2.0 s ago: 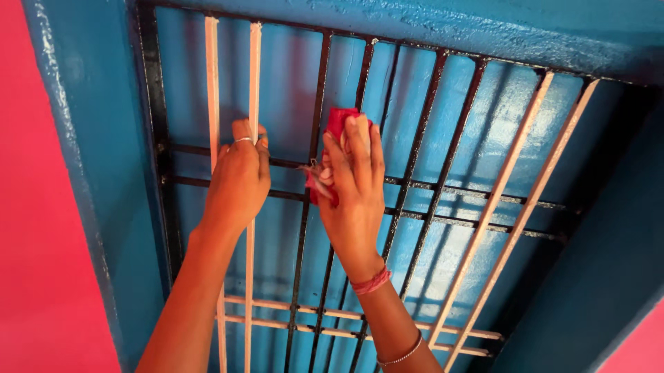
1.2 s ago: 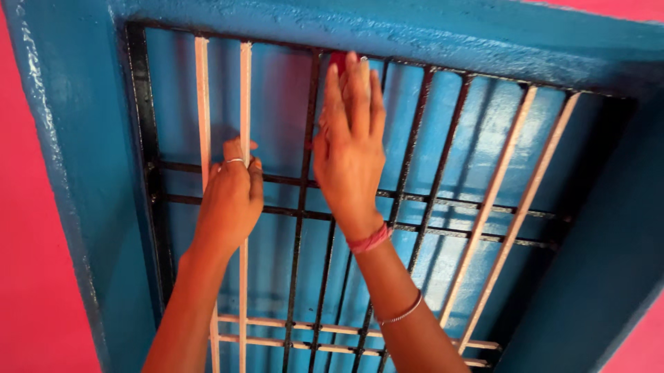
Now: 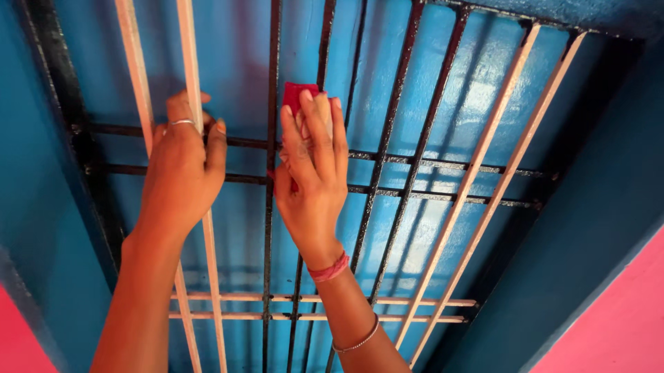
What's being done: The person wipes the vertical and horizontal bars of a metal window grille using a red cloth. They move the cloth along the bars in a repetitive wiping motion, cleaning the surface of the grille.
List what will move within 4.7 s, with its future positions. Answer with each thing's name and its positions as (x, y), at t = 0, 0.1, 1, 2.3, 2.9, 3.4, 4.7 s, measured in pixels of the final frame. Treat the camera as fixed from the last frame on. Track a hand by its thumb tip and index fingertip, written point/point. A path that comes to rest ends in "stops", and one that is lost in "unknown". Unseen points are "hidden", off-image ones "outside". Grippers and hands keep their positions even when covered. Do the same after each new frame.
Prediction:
red patterned cloth: (301, 122) (302, 125) (311, 219) (307, 202) (302, 249) (308, 205) (311, 204)
left hand: (219, 126)/(204, 98) (219, 127)/(203, 97) (183, 212)/(195, 228) (174, 223)/(184, 252) (172, 225)/(184, 248) (171, 230)/(184, 253) (150, 177)/(171, 212)
right hand: (296, 156)/(284, 110) (300, 161)/(285, 114) (293, 235)/(303, 204) (291, 223)/(290, 189) (288, 264)/(286, 233) (290, 222)/(293, 188) (292, 223)/(295, 188)

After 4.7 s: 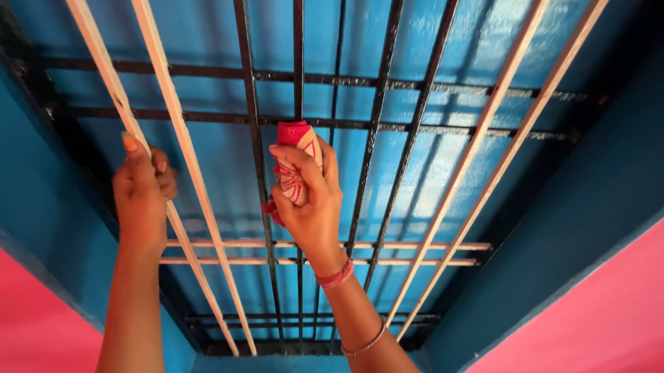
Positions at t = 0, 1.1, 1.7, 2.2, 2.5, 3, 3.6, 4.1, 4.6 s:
red patterned cloth: (297, 166) (295, 168) (292, 171) (293, 211) (324, 149) outside (228, 57) (236, 82) (205, 49)
right hand: (279, 185)/(277, 150) (279, 187)/(277, 154) (280, 184)/(276, 154) (278, 230)/(274, 208) (295, 161)/(304, 136) outside (274, 137)/(201, 99) (268, 95)/(223, 90) (247, 62)/(184, 62)

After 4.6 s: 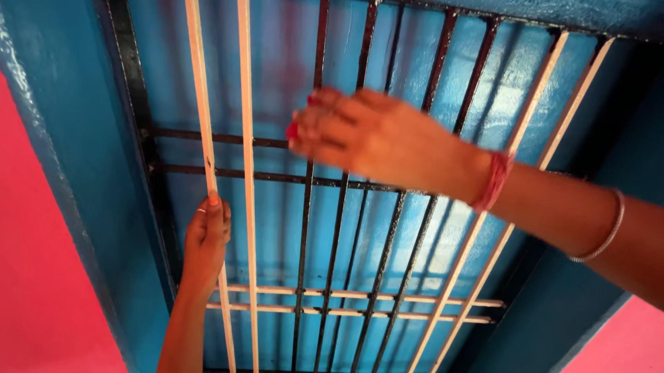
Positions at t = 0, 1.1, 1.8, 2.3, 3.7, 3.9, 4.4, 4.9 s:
red patterned cloth: (308, 122) (305, 28) (312, 136) (348, 78) (349, 81) (353, 26) (344, 158) (341, 197)
left hand: (214, 199)/(228, 221) (213, 198)/(229, 220) (214, 198)/(231, 221) (217, 198)/(228, 222) (222, 199)/(230, 218) (222, 199)/(229, 219) (225, 205)/(233, 219) (228, 209)/(236, 212)
right hand: (334, 133)/(294, 130) (331, 50)/(299, 33) (332, 167)/(295, 155) (383, 101)/(332, 95) (373, 109)/(329, 93) (368, 60)/(332, 37) (374, 171)/(332, 170) (371, 208)/(327, 214)

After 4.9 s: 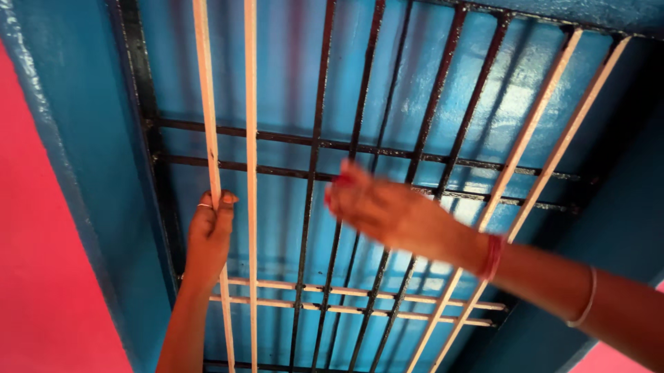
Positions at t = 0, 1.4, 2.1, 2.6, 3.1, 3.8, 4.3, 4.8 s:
red patterned cloth: (340, 192) (337, 171) (298, 148) outside (311, 1) (311, 122) (309, 130) (321, 178)
right hand: (369, 203)/(326, 208) (364, 196)/(323, 193) (328, 174)/(287, 173) (334, 23)/outside (328, 62)/(290, 16) (320, 163)/(290, 120) (317, 173)/(288, 129) (326, 209)/(298, 179)

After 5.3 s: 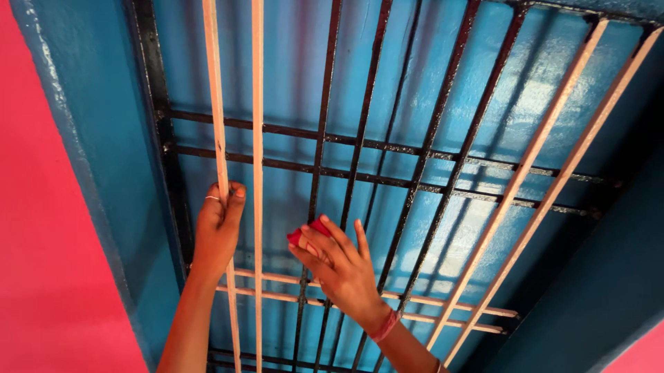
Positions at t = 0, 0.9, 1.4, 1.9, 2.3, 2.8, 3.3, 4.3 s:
red patterned cloth: (310, 240) (325, 211) (342, 256) (348, 218) (347, 225) (338, 263) (353, 215) (347, 244)
right hand: (319, 260)/(292, 246) (323, 231)/(304, 217) (340, 270)/(335, 241) (338, 228)/(335, 195) (339, 235)/(335, 205) (330, 271)/(329, 246) (349, 226)/(344, 196) (341, 253)/(336, 227)

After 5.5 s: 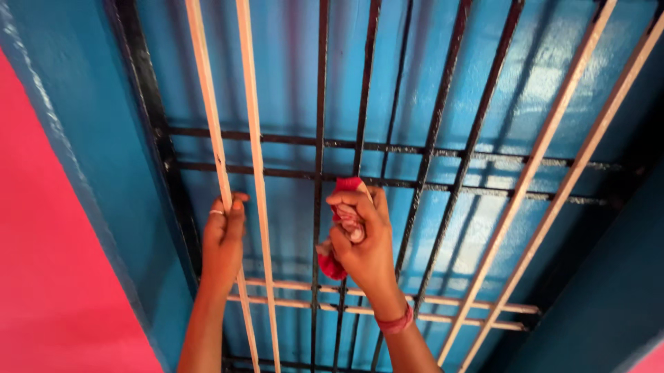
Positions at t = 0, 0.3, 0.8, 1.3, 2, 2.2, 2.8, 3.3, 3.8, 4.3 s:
red patterned cloth: (347, 220) (343, 236) (399, 193) (346, 148) (329, 190) (320, 203) (297, 110) (304, 127) (323, 77) (316, 116)
left hand: (240, 204)/(249, 201) (241, 208)/(250, 208) (241, 214)/(250, 218) (243, 220)/(252, 225) (276, 151)/(276, 141) (280, 168)/(276, 154) (276, 161)/(271, 159) (283, 161)/(278, 160) (287, 158)/(280, 163) (290, 161)/(283, 164)
right hand: (341, 226)/(333, 200) (340, 244)/(333, 218) (374, 208)/(409, 164) (348, 158)/(335, 119) (302, 219)/(308, 187) (311, 234)/(294, 210) (320, 164)/(272, 129) (301, 173)/(280, 143) (310, 87)/(297, 67) (317, 152)/(296, 129)

